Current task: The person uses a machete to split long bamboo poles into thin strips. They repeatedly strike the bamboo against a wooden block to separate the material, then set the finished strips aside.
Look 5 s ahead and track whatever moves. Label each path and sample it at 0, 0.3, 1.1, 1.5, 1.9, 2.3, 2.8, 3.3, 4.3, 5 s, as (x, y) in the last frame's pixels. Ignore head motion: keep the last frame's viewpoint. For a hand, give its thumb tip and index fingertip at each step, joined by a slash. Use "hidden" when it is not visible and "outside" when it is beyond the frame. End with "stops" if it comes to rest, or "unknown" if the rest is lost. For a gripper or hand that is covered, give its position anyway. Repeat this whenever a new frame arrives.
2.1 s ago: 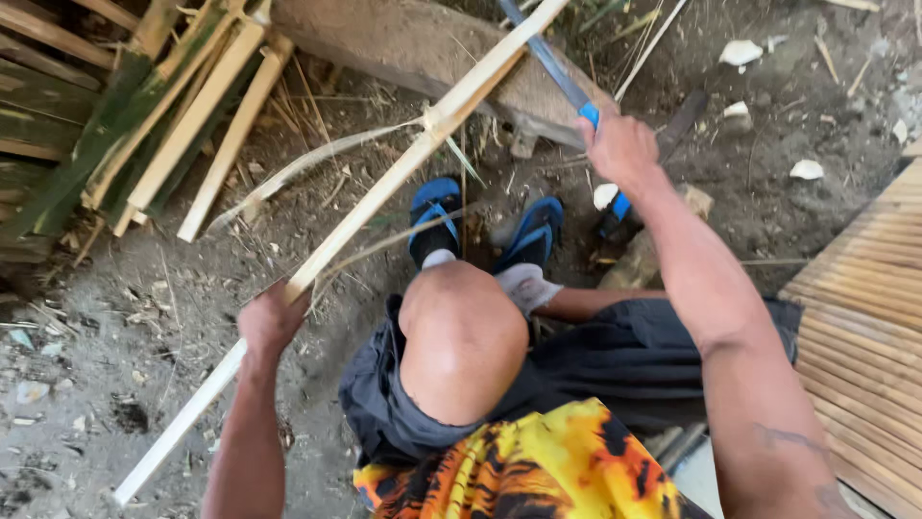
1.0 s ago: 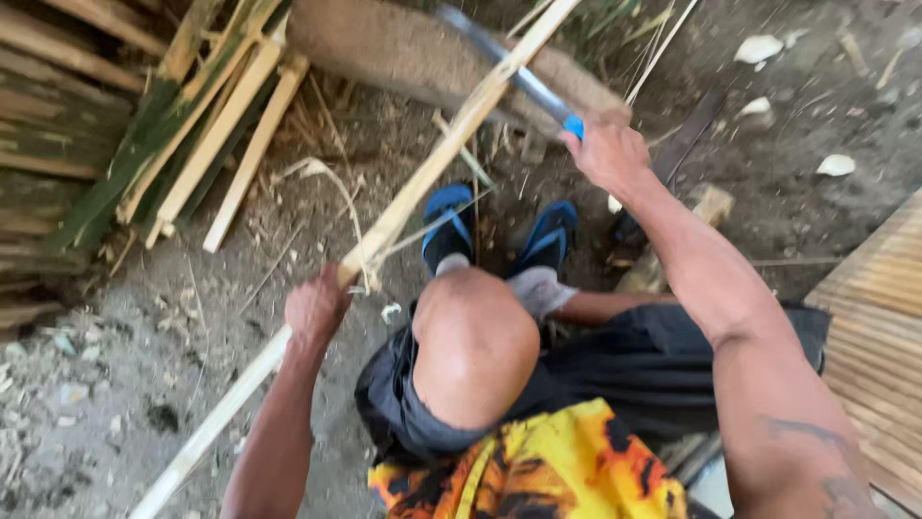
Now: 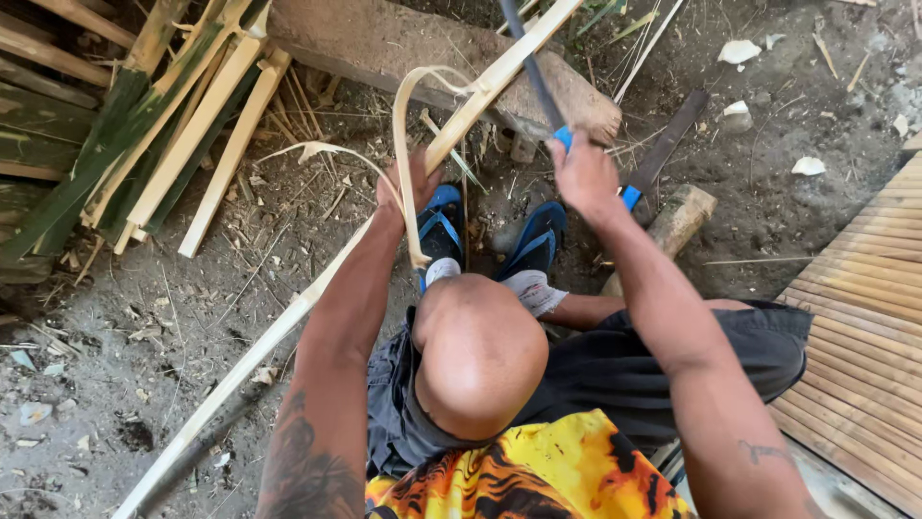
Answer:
machete with blue handle: (536, 75) (515, 74) (536, 58) (569, 62) (574, 69) (542, 94) (664, 82) (555, 109) (557, 125) (537, 120)
long bamboo strip: (353, 245) (351, 238) (333, 262) (322, 281) (311, 281) (307, 293) (317, 332) (309, 343) (327, 315) (327, 315)
bent bamboo offcut: hidden hidden hidden hidden hidden hidden hidden (373, 232) (330, 150) (275, 174)
left hand: (444, 170)/(424, 146) (378, 229)/(362, 215) (313, 294)/(292, 287) (304, 316)/(283, 314) (370, 236)/(359, 211) (319, 279)/(309, 270) (322, 342)/(303, 324) (327, 291)/(285, 262) (297, 263)/(288, 254) (322, 267)/(276, 264)
right hand: (551, 142)/(574, 148) (534, 145)/(565, 142) (563, 107)/(590, 105) (596, 112)/(625, 110) (588, 118)/(606, 124) (559, 145)/(589, 135) (655, 86)/(666, 107) (565, 180)/(569, 200) (548, 201)/(547, 214) (531, 204)/(527, 217)

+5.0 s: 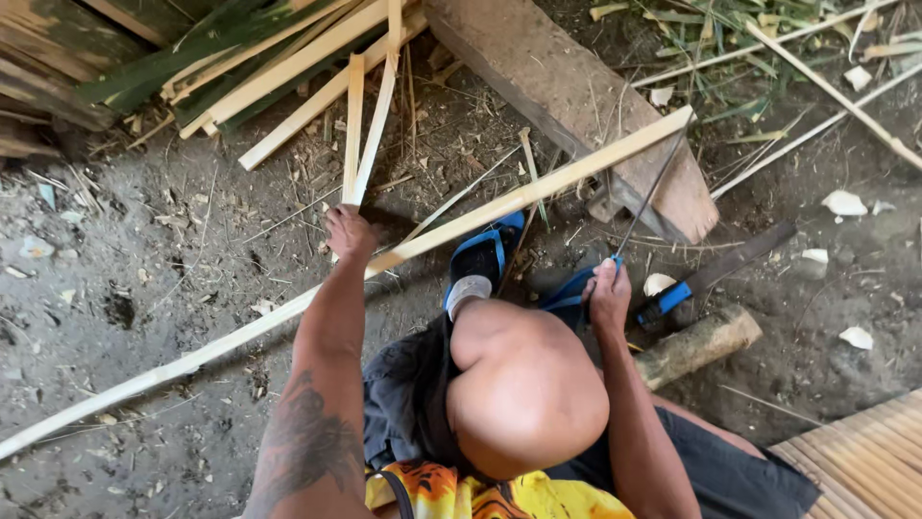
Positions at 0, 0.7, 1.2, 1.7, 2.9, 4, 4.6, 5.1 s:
machete with blue handle: (653, 187) (662, 189) (646, 200) (727, 271) (721, 215) (606, 232) (550, 223) (713, 186)
long bamboo strip: (367, 268) (367, 268) (367, 268) hidden (427, 255) (410, 271) (447, 263) (425, 269)
bent bamboo offcut: (377, 123) (347, 75) (810, 148) hidden (860, 280) stops
left hand: (378, 227)/(337, 205) (354, 141)/(350, 120) (778, 0)/(764, 19) unknown
right hand: (609, 260)/(597, 269) (626, 249)/(611, 257) (619, 268)/(613, 273) (703, 291)/(687, 295) (696, 284)/(701, 284) (647, 285)/(670, 283) (596, 277)/(621, 274) (696, 229)/(710, 242)

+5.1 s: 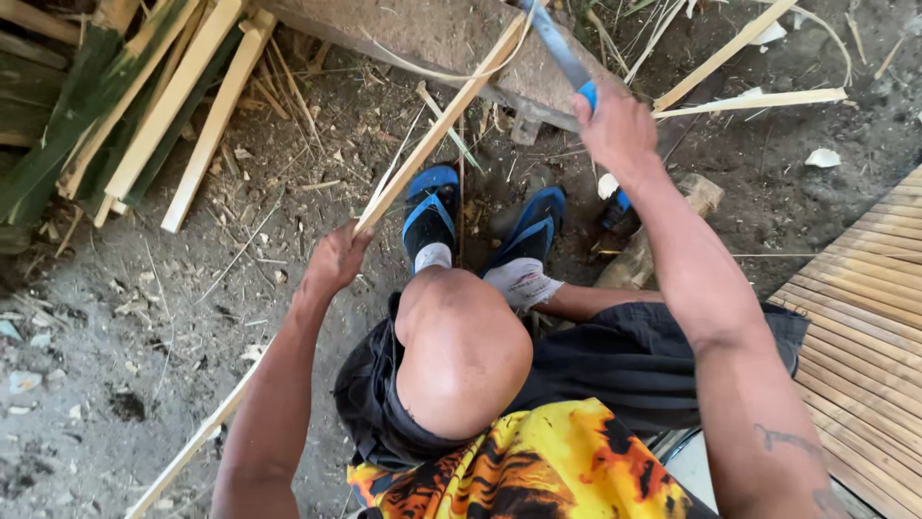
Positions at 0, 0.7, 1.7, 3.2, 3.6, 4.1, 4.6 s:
machete with blue handle: (559, 52) (562, 57) (511, 69) (576, 41) (499, 82) (527, 69) (603, 36)
left hand: (369, 228)/(364, 234) (364, 231)/(351, 232) (335, 273)/(319, 279) (360, 234)/(351, 214) (404, 194)/(391, 191) (373, 218)/(362, 215) (317, 283)/(308, 267)
right hand: (560, 105)/(585, 112) (556, 122)/(581, 122) (567, 123)/(593, 110) (592, 122)/(616, 112) (518, 158)/(538, 156) (555, 141)/(579, 137) (615, 89)/(645, 98)

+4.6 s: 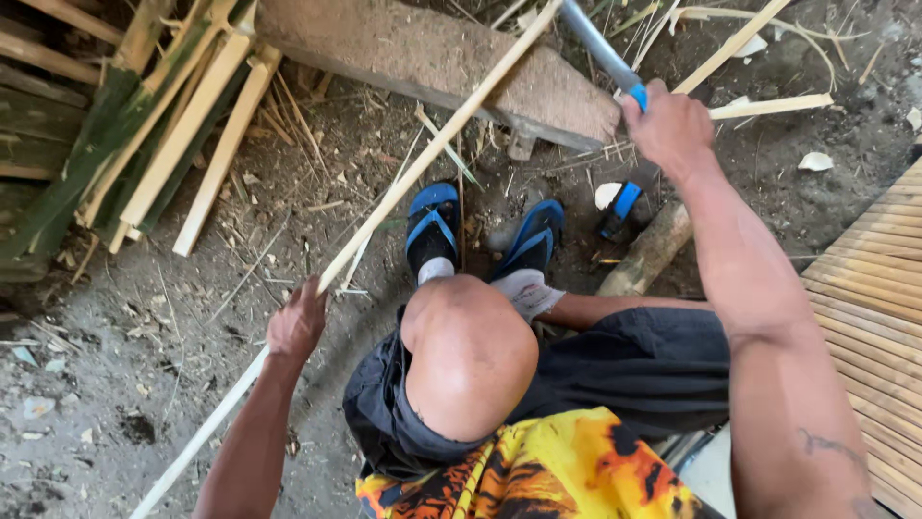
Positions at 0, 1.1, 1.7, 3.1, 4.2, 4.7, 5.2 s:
machete with blue handle: (602, 52) (582, 52) (647, 51) (566, 55) (563, 82) outside (318, 15)
long bamboo strip: (340, 262) (358, 259) (342, 266) (338, 273) (214, 298) (186, 297) (186, 297)
left hand: (327, 291)/(319, 276) (372, 256)/(369, 256) (320, 308)/(308, 291) (367, 251)/(364, 239) (289, 197)/(299, 194) (246, 200)/(256, 199) (217, 179)/(230, 169)
right hand: (615, 101)/(643, 109) (580, 104)/(590, 112) (640, 84)/(655, 98) (573, 116)/(600, 118) (536, 159)/(550, 163) (458, 78)/(463, 35) (395, 76)/(401, 41)

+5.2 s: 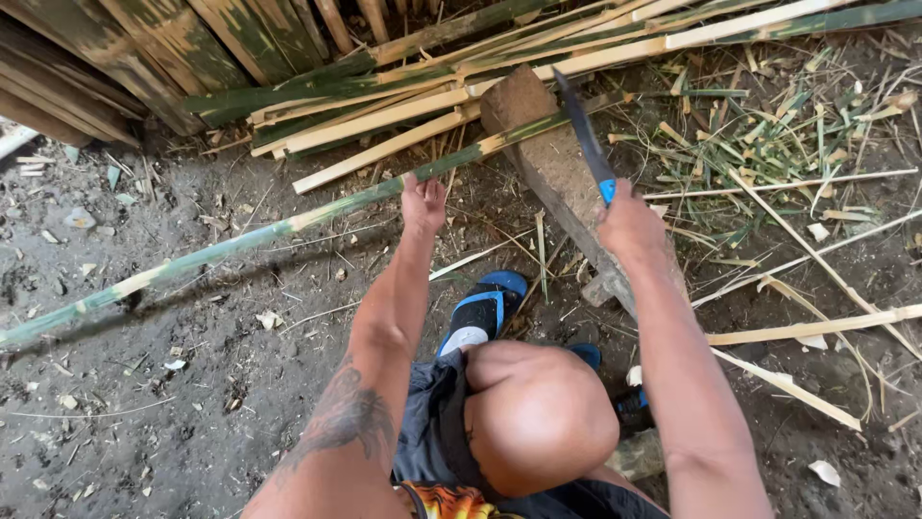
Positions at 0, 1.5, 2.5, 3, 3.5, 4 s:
machete with blue handle: (588, 141) (730, 289) (533, 298) (747, 283) (575, 283) (556, 292)
long bamboo strip: (310, 219) (603, 263) (564, 267) (553, 263) (569, 270) (577, 264)
left hand: (411, 170)/(422, 170) (565, 293)/(550, 274) (500, 293)/(477, 295) (436, 299)/(419, 292) (499, 295)/(478, 286) (507, 276)/(496, 275)
right hand: (604, 211)/(625, 193) (675, 351)/(692, 351) (604, 350)/(624, 351) (728, 348)/(747, 362) (609, 356)/(628, 356) (611, 355)/(631, 358)

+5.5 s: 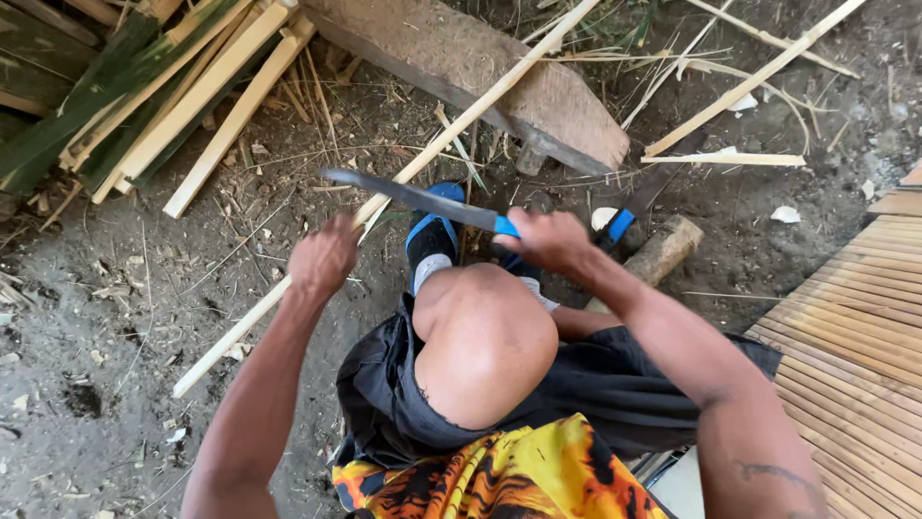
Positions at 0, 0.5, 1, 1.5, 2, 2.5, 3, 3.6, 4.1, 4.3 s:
machete with blue handle: (432, 203) (462, 210) (451, 149) (446, 163) (559, 71) (486, 125) (541, 81) (582, 90) (455, 179) (607, 73)
long bamboo strip: (432, 150) (437, 161) (439, 150) (439, 147) (413, 164) (359, 218) (399, 227) (332, 249) (346, 247) (330, 246)
left hand: (355, 230)/(340, 230) (329, 267)/(321, 257) (382, 216)/(376, 212) (373, 231)/(361, 227) (377, 213)/(363, 197) (417, 189)/(406, 181) (450, 190)/(446, 183) (351, 228)/(346, 215) (381, 212)/(367, 216) (335, 245)/(323, 243)
right hand: (518, 214)/(543, 196) (548, 215)/(574, 198) (511, 205)/(536, 191) (511, 194)/(534, 183) (580, 131)/(602, 125) (543, 167)/(567, 160) (557, 133)/(574, 137) (597, 141)/(618, 142) (520, 207)/(540, 193) (607, 138)/(630, 136)

